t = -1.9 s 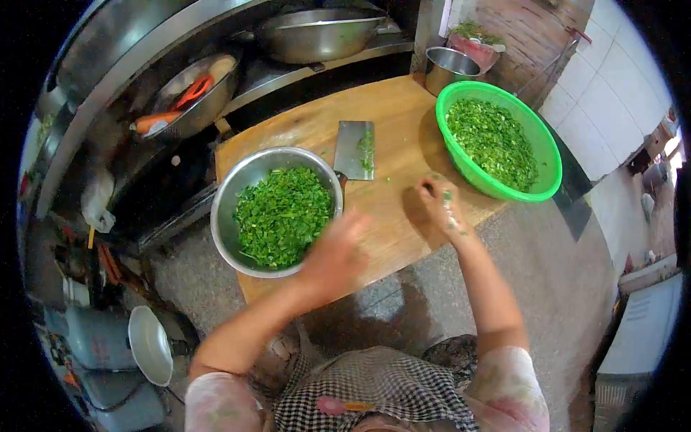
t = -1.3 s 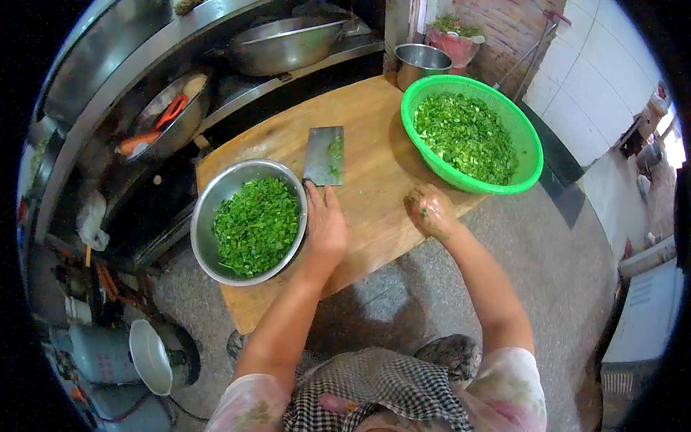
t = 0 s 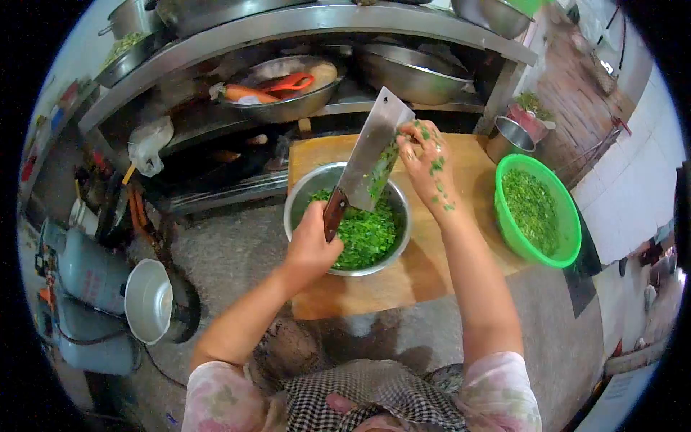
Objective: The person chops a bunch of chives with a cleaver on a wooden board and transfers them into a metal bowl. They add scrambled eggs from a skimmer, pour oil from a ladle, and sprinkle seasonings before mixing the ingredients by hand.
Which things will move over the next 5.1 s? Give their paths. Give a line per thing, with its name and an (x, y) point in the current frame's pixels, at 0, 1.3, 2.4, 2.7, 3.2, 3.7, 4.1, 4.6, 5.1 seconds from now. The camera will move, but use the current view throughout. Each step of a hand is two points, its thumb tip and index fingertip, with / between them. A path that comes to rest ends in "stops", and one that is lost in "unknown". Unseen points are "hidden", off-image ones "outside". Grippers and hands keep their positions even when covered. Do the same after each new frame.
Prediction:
metal bowl of chopped greens: (349, 220) (349, 220) (349, 220) (349, 220) (350, 221) (349, 221) (344, 216) (353, 217) (413, 178)
cleaver with wooden handle: (370, 159) (306, 204) (432, 258) (433, 255) (433, 255) (433, 255) (433, 255) (433, 255) hidden
left hand: (335, 236)/(329, 208) (277, 285)/(275, 254) (401, 304)/(399, 284) (322, 283)/(320, 277) (319, 252)/(318, 241) (316, 254)/(317, 245) (304, 248)/(309, 240) (300, 248)/(300, 245) (360, 226)/(358, 231)
right hand: (401, 140)/(403, 133) (459, 119)/(393, 118) (381, 206)/(382, 188) (360, 201)/(357, 187) (409, 161)/(409, 158) (359, 248)/(336, 213) (343, 215)/(328, 200) (349, 217)/(341, 186) (438, 92)/(435, 74)

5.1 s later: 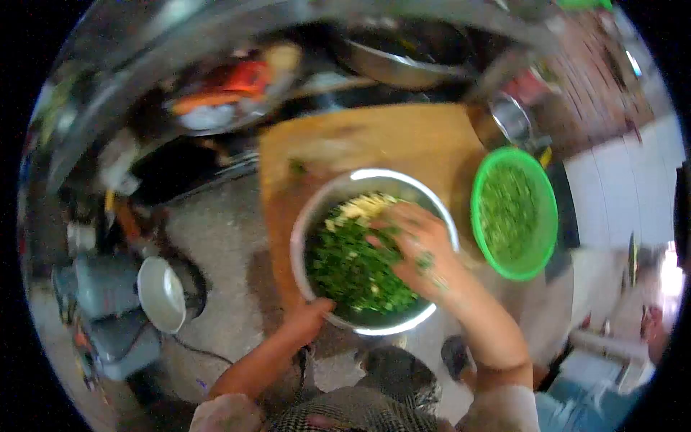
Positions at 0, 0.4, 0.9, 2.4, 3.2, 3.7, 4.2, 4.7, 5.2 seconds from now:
metal bowl of chopped greens: (373, 253) (338, 264) (94, 256) (53, 209) (107, 185) (87, 209) hidden hidden hidden
left hand: (331, 301)/(331, 291) (283, 341)/(288, 319) (79, 340)/(88, 317) (40, 256)/(46, 260) (82, 221)/(92, 222) (69, 263)/(77, 256) unknown
right hand: (384, 243)/(382, 230) (241, 269)/(193, 231) unknown

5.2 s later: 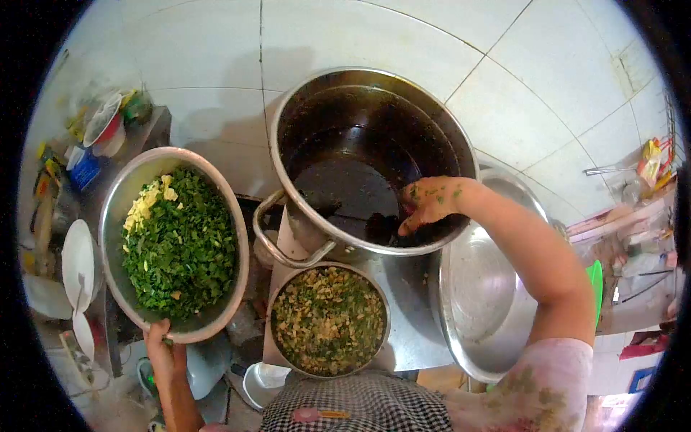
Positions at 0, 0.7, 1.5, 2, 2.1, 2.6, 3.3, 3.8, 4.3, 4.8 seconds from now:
metal bowl of chopped greens: (174, 245) (181, 235) (170, 219) (170, 212) (169, 214) (175, 216) (224, 185) (228, 168) (252, 156) (253, 170)
long-handled metal ladle: (327, 206) (313, 196) (408, 135) (399, 139) (406, 160) (396, 140) (405, 149) (427, 116) (363, 53) (366, 22)
left hand: (162, 323)/(157, 303) (167, 312)/(160, 292) (142, 295)/(139, 280) (138, 290)/(136, 272) (137, 293)/(135, 275) (139, 296)/(136, 275) (163, 243)/(168, 232) (171, 222)/(179, 212) (196, 204)/(216, 192) (200, 227)/(218, 210)
right hand: (403, 236)/(417, 217) (327, 213)/(319, 194) (424, 129)/(426, 117) (421, 163)/(420, 150) (420, 172)/(420, 161) (427, 129)/(430, 127) (452, 106)/(451, 113) (500, 68)/(500, 78) outside outside

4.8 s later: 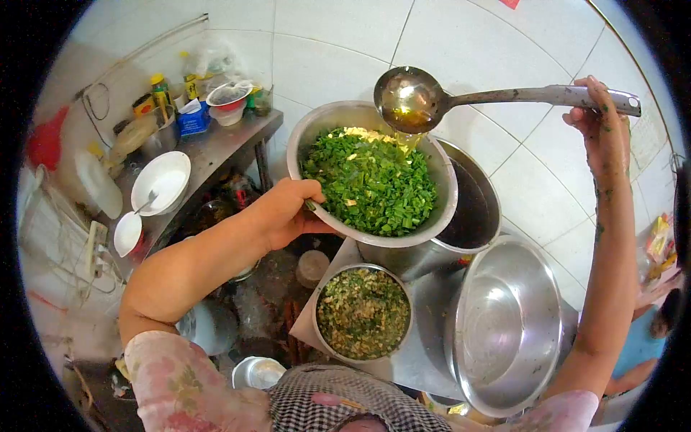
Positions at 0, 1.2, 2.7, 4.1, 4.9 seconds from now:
metal bowl of chopped greens: (373, 175) (375, 207) (290, 226) (288, 206) (294, 199)
long-handled metal ladle: (480, 98) (508, 140) hidden hidden hidden
left hand: (323, 196)/(335, 190) (350, 279)/(340, 260) (296, 273)/(286, 265) (285, 252)/(279, 244) (286, 242)/(285, 240)
right hand: (590, 81)/(576, 83) (545, 122)/(539, 121) (206, 174)/(202, 175) (241, 135)/(240, 125) (265, 120)/(257, 123)

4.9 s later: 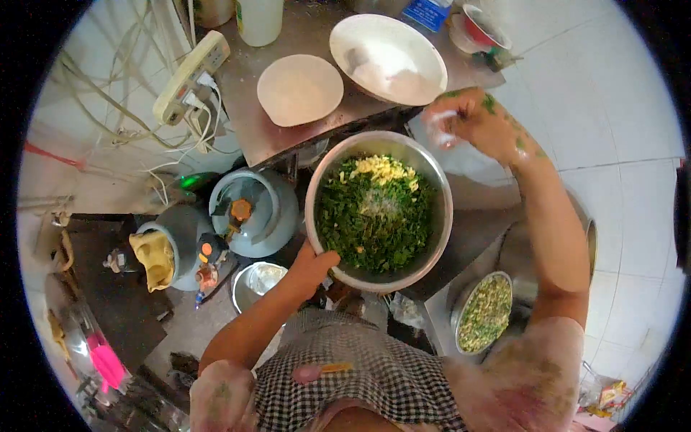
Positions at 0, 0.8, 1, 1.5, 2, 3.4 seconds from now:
metal bowl of chopped greens: (379, 212) (393, 224) (395, 227) (396, 233) (402, 344) outside
left hand: (337, 254)/(335, 240) (349, 268)/(338, 243) (353, 267)/(345, 243) (345, 276)/(342, 255) (350, 378)/(346, 355) outside
right hand: (440, 128)/(427, 118) (486, 203)/(459, 189) (474, 105)/(455, 87) (408, 263)/(396, 239) (404, 386)/(398, 374) outside

